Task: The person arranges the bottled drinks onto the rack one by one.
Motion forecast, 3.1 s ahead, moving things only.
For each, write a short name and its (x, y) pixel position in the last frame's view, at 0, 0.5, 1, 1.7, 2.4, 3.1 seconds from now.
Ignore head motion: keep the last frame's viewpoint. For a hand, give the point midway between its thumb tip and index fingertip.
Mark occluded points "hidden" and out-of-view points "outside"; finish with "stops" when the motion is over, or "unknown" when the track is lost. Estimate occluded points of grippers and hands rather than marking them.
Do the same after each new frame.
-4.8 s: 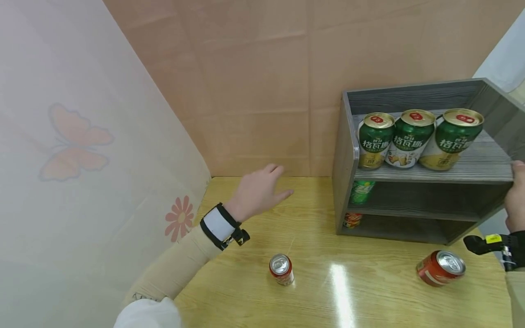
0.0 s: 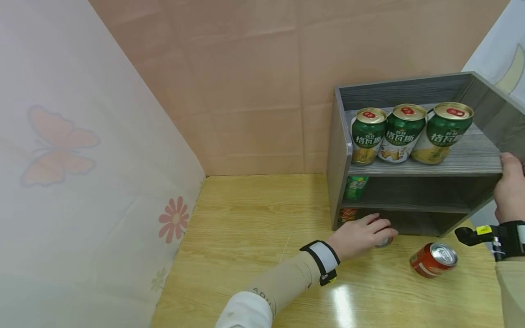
red cola can: (385, 241) hidden hidden (375, 217) hidden hidden
left hand: (395, 239) (394, 235) (390, 229) (389, 225) stops

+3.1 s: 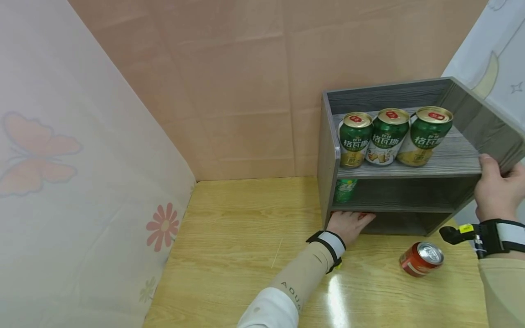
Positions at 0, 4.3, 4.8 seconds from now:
left hand: (376, 225) (339, 157) (339, 156)

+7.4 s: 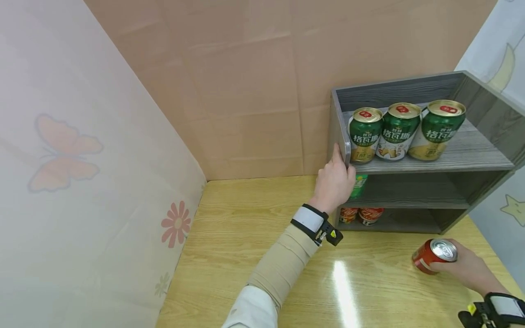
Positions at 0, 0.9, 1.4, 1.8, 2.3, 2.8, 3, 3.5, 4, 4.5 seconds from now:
red cola can: (434, 256) (429, 258) (429, 255) (424, 236) (413, 221) (406, 220) (403, 218) (397, 216) stops
right hand: (444, 257) (435, 260) (440, 257) (438, 240) (426, 224) (419, 222) (415, 219) (411, 213) stops

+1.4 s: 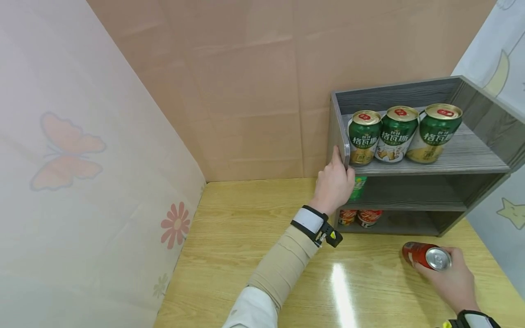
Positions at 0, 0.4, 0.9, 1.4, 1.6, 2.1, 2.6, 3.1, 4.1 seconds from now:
red cola can: (427, 256) (421, 237) (411, 222) (405, 221) (402, 219) (396, 217) stops
right hand: (438, 259) (436, 241) (424, 226) (417, 224) (413, 221) (409, 215) stops

